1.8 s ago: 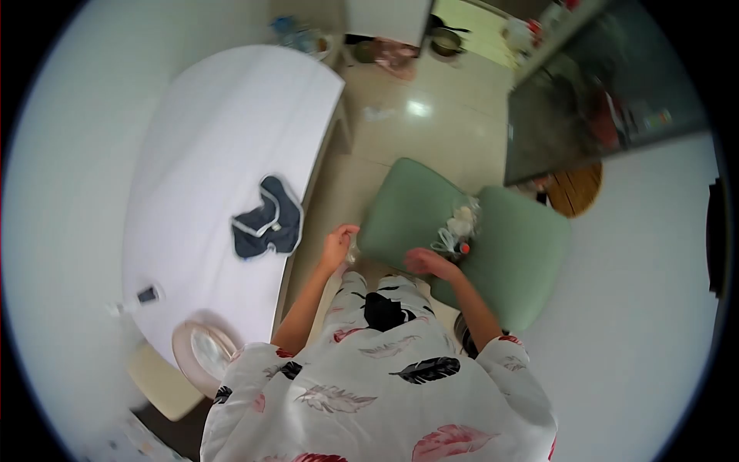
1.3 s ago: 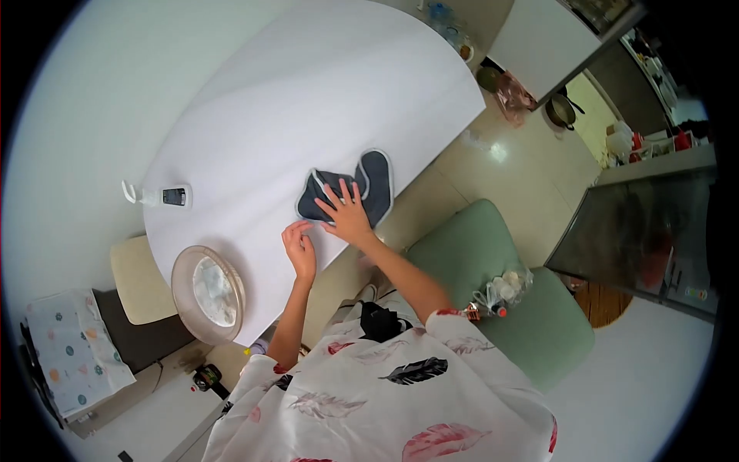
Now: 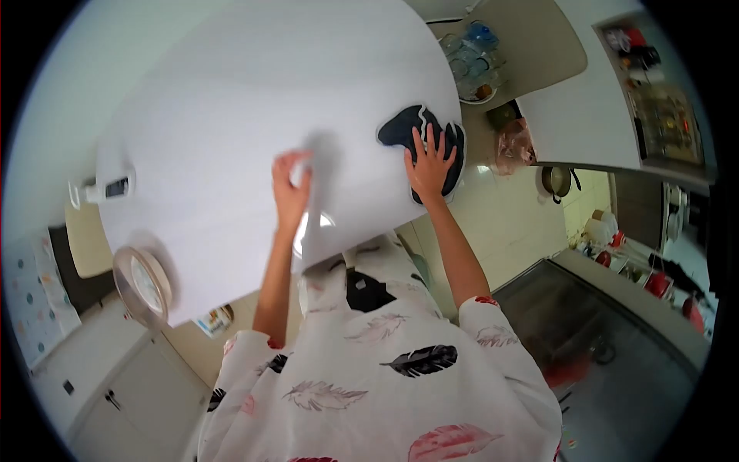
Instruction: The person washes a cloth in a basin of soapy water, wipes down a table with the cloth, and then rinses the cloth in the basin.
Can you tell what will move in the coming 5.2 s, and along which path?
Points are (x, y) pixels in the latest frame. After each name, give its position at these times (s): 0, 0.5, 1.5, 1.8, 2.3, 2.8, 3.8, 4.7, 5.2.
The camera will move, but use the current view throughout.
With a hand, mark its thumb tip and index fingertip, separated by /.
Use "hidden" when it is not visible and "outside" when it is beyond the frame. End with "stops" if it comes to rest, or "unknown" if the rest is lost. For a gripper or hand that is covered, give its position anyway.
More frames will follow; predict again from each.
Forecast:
dark gray cloth with white trim: (425, 146) (425, 145) (345, 142) (338, 152) (338, 152) (338, 152) (338, 152) (338, 152) (343, 145)
right hand: (407, 152)/(413, 131) (406, 152)/(413, 128) (321, 163)/(309, 141) (325, 142)/(324, 109) unknown

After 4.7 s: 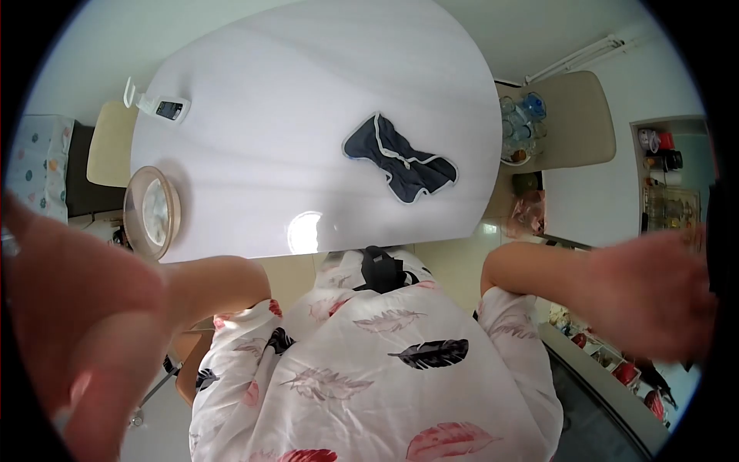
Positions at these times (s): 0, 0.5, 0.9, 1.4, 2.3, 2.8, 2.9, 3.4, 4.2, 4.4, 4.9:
dark gray cloth with white trim: (400, 159) (398, 156) (415, 109) (422, 188) (477, 145) (447, 202) (454, 195) (462, 114) (397, 26) (412, 89) (376, 18)

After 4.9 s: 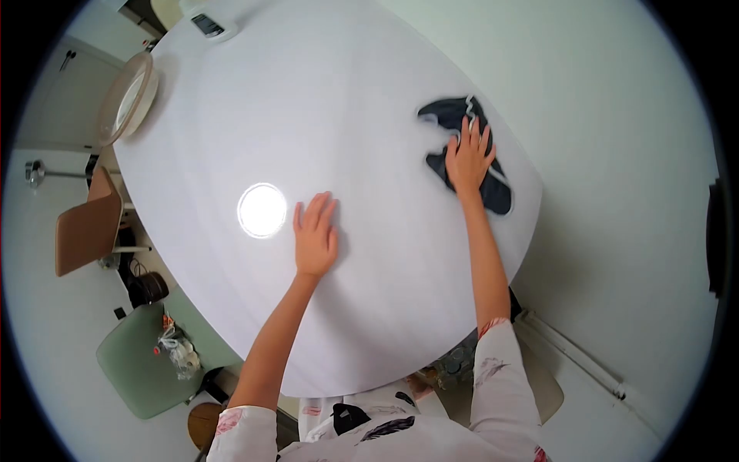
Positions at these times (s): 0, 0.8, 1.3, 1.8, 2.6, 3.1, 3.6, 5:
dark gray cloth with white trim: (468, 154) (428, 142) (340, 128) (462, 143) (521, 186) (509, 242) (452, 322) (274, 425)
left hand: (329, 228)/(334, 201) (329, 227)/(326, 213) (330, 225)/(327, 213) (329, 225)/(325, 210) (325, 225)/(329, 203) (330, 222)/(331, 201) (310, 295)/(318, 282) (251, 418)/(274, 402)
right hand: (453, 138)/(467, 118) (423, 144)/(424, 119) (313, 146)/(304, 122) (457, 146)/(464, 123) (518, 190)/(526, 172) (499, 254)/(515, 239) (430, 327)/(456, 323) (287, 436)/(274, 423)

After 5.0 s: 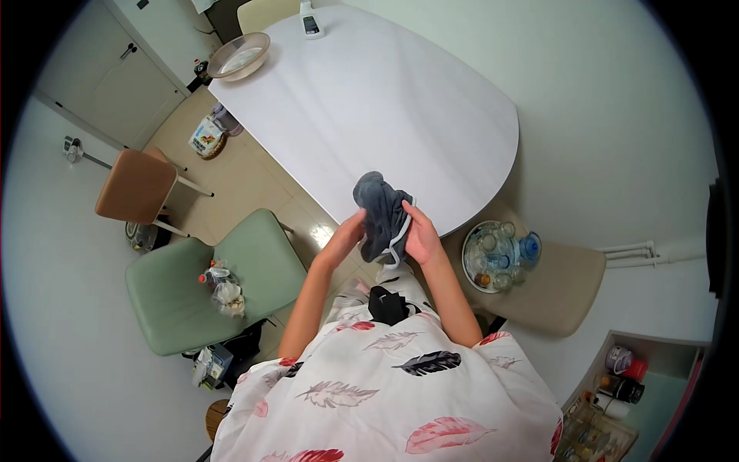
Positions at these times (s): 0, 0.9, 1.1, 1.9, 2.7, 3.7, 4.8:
dark gray cloth with white trim: (383, 218) (404, 199) (402, 209) (395, 198) (389, 208) (383, 127) (305, 157)
left hand: (362, 207)/(379, 210) (363, 229)/(364, 205) (386, 244)/(391, 223) (348, 197)/(342, 187) (354, 217)/(355, 205) (316, 190)/(299, 184) (322, 198)/(305, 188)
right hand: (405, 201)/(390, 196) (435, 193)/(432, 170) (430, 200)/(417, 196) (457, 191)/(448, 175) (369, 227)/(373, 205) (373, 143)/(371, 123) (314, 173)/(294, 165)

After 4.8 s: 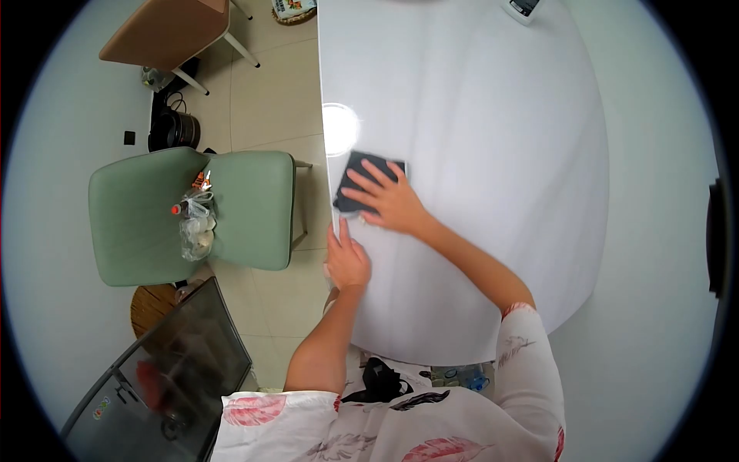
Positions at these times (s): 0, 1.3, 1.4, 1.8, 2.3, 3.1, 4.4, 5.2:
dark gray cloth with white trim: (369, 185) (394, 68) (364, 100) (448, 107) (364, 48) (341, 69) (445, 327) (589, 259)
left hand: (351, 242)/(341, 218) (354, 243)/(341, 218) (354, 244)/(341, 219) (354, 245)/(340, 219) (354, 246)/(340, 221) (355, 246)/(341, 219) (346, 228)/(335, 205) (509, 228)/(525, 207)
right hand: (364, 214)/(347, 190) (370, 76)/(378, 52) (345, 123)/(343, 95) (436, 126)/(434, 99) (340, 65)/(344, 42) (320, 87)/(324, 63) (420, 335)/(438, 320) (578, 256)/(592, 248)

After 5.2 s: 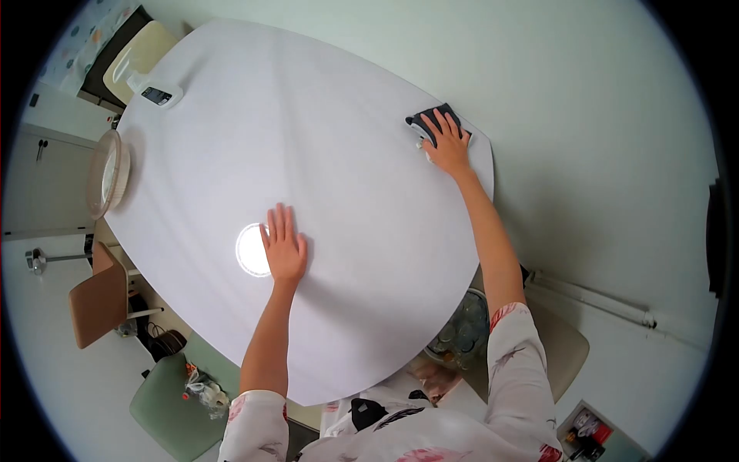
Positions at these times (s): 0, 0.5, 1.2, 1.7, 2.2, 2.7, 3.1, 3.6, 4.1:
dark gray cloth with white trim: (438, 127) (383, 90) (482, 164) (348, 70) (248, 190) (257, 64) (244, 174) (214, 153) (299, 132)
left hand: (293, 236)/(284, 207) (299, 224)/(296, 196) (298, 223)/(295, 196) (300, 226)/(294, 199) (307, 230)/(303, 209) unknown
right hand: (424, 142)/(425, 117) (372, 107)/(371, 87) (472, 172)/(481, 154) (329, 78)/(334, 61) (260, 210)/(235, 202) (244, 77)/(241, 61) (263, 187)/(236, 188) (217, 174)/(199, 163) (298, 153)/(287, 130)

